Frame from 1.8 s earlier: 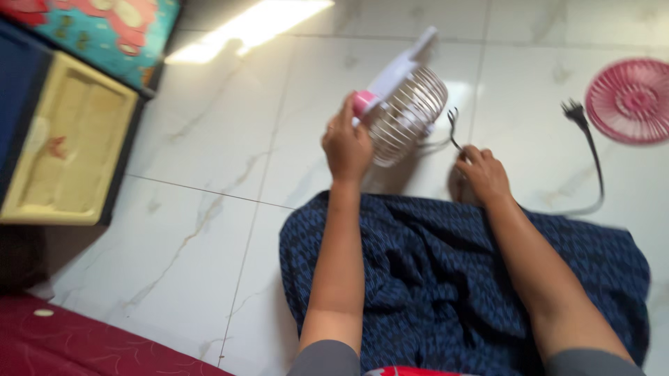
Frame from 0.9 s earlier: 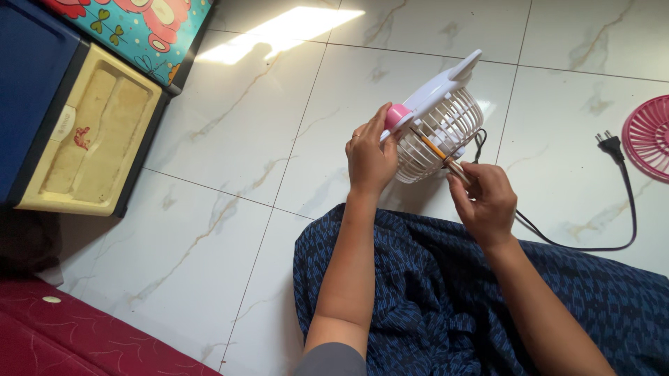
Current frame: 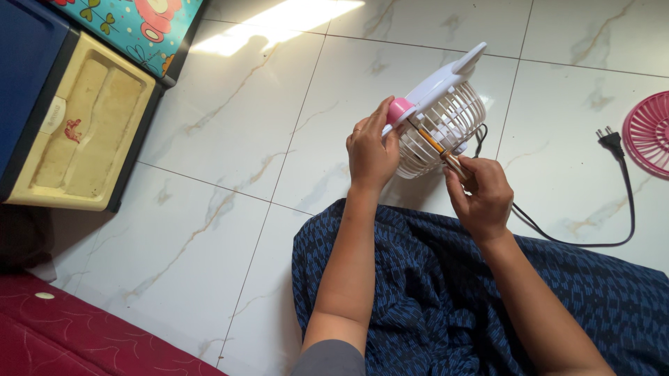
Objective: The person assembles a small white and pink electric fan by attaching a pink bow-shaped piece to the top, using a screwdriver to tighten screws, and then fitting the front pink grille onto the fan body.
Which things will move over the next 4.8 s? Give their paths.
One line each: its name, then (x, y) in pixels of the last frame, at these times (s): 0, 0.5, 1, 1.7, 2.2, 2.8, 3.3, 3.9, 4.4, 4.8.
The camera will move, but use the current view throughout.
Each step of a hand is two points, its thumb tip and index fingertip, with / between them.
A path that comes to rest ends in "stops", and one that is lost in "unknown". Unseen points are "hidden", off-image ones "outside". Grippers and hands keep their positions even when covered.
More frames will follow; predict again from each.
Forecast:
orange-shaft screwdriver: (441, 153) (442, 151) (443, 152) (442, 152) (444, 151) (443, 156) (455, 153) stops
left hand: (393, 133)/(390, 99) (393, 133)/(390, 98) (394, 133)/(390, 98) (394, 132)/(390, 97) (394, 133)/(391, 99) (398, 132)/(394, 97) (413, 141)/(428, 121) (416, 135)/(426, 115) (405, 134)/(390, 91) (404, 134)/(397, 99)
right hand: (447, 169)/(461, 160) (448, 166)/(461, 159) (455, 180)/(472, 166) (458, 185)/(472, 171) (469, 175)/(474, 166) (474, 169)/(466, 161) (491, 157)/(472, 164) (462, 173)/(483, 161) (493, 151)/(474, 165) (465, 173)/(486, 159)

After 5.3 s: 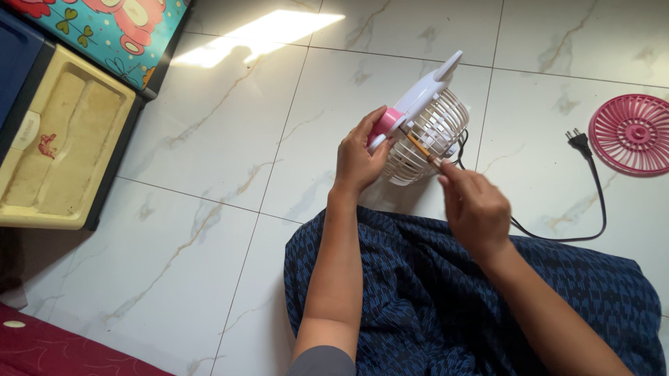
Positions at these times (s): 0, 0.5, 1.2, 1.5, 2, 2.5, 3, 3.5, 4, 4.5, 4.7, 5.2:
right hand: (443, 174)/(443, 160) (452, 171)/(443, 174) (440, 172)/(441, 159) (456, 165)/(441, 169) (449, 167)/(459, 160) (454, 161)/(443, 166) (448, 167)/(460, 164) (445, 166)/(440, 172) (445, 162)/(451, 159) (445, 162)/(436, 165) (433, 175)/(448, 160) (443, 164)/(443, 163)

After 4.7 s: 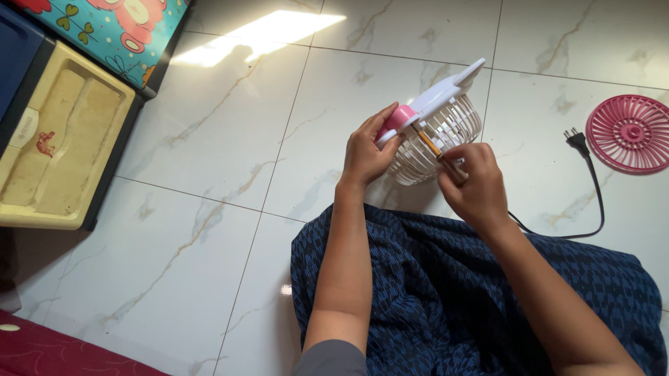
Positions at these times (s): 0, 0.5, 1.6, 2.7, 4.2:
small white fan with pink bow: (433, 127) (432, 128) (431, 130) (456, 121) (439, 102)
orange-shaft screwdriver: (440, 156) (439, 157) (437, 158) (510, 182) (471, 130)
left hand: (403, 136)/(396, 102) (403, 138)/(396, 104) (402, 139)/(398, 102) (413, 142)/(400, 118) (412, 163)/(391, 143)
right hand: (436, 171)/(451, 156) (446, 160)/(445, 160) (450, 153)/(439, 160) (510, 188)/(518, 182) (444, 125)/(464, 134)

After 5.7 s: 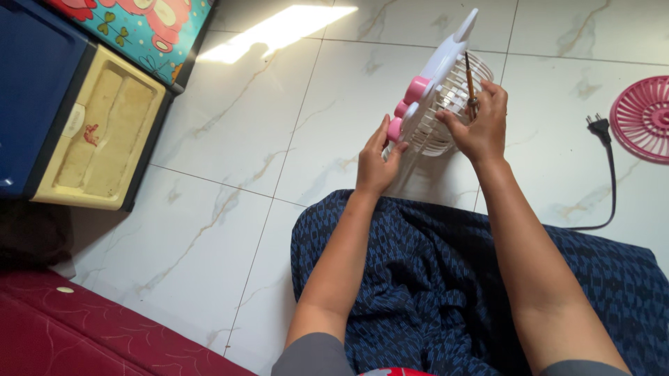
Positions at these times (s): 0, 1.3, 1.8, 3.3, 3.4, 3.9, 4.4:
orange-shaft screwdriver: (471, 94) (413, 123) (407, 111) (403, 105) (400, 107) (403, 104) (410, 115)
left hand: (406, 141)/(386, 114) (418, 140)/(399, 115) (413, 134)/(397, 106) (408, 136)/(389, 109) (405, 131)/(384, 107) (405, 130)/(385, 107) (401, 130)/(394, 109)
right hand: (436, 115)/(468, 102) (423, 126)/(414, 115) (416, 125)/(412, 109) (407, 122)/(406, 103) (408, 123)/(407, 104) (409, 121)/(407, 105) (408, 127)/(412, 101)

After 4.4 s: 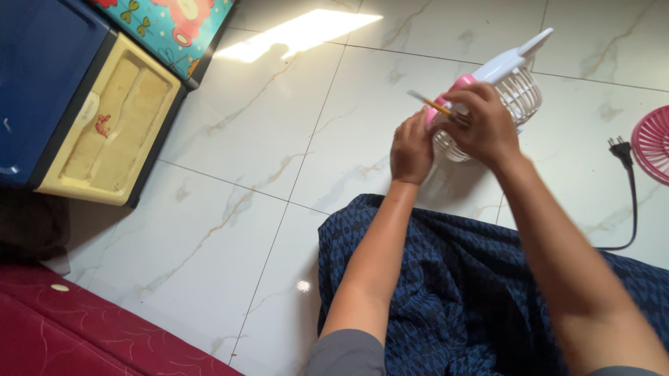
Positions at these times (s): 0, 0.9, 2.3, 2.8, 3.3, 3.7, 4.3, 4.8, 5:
orange-shaft screwdriver: (446, 112) (467, 157) (458, 156) (453, 159) (462, 152) stops
left hand: (430, 129)/(426, 107) (427, 127)/(427, 106) (435, 131)/(426, 106) (447, 141)/(422, 104) (451, 140)/(424, 103) (451, 142)/(422, 104) (449, 138)/(422, 101) (452, 140)/(421, 102) (453, 144)/(423, 102)
right hand: (443, 123)/(450, 97) (469, 174)/(471, 157) (459, 164)/(469, 155) (463, 159)/(454, 162) (473, 181)/(482, 168) (483, 164)/(470, 164) (489, 166)/(470, 170) (478, 179)/(485, 170) (494, 168)/(478, 173)

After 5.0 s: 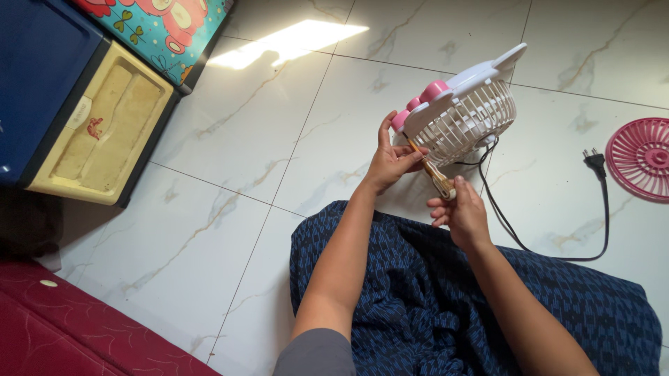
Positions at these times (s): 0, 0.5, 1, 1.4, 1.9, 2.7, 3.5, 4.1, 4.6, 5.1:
left hand: (419, 155)/(393, 114) (418, 148)/(394, 113) (417, 147)/(393, 114) (418, 149)/(394, 115) (416, 147)/(392, 114) stops
right hand: (459, 178)/(445, 183) (441, 185)/(452, 172) (428, 193)/(445, 172) (449, 171)/(441, 173) (449, 171)/(440, 173) (444, 175)/(440, 173) (437, 183)/(448, 168) (441, 179)/(450, 166) (440, 172)/(432, 172) (444, 166)/(434, 168)

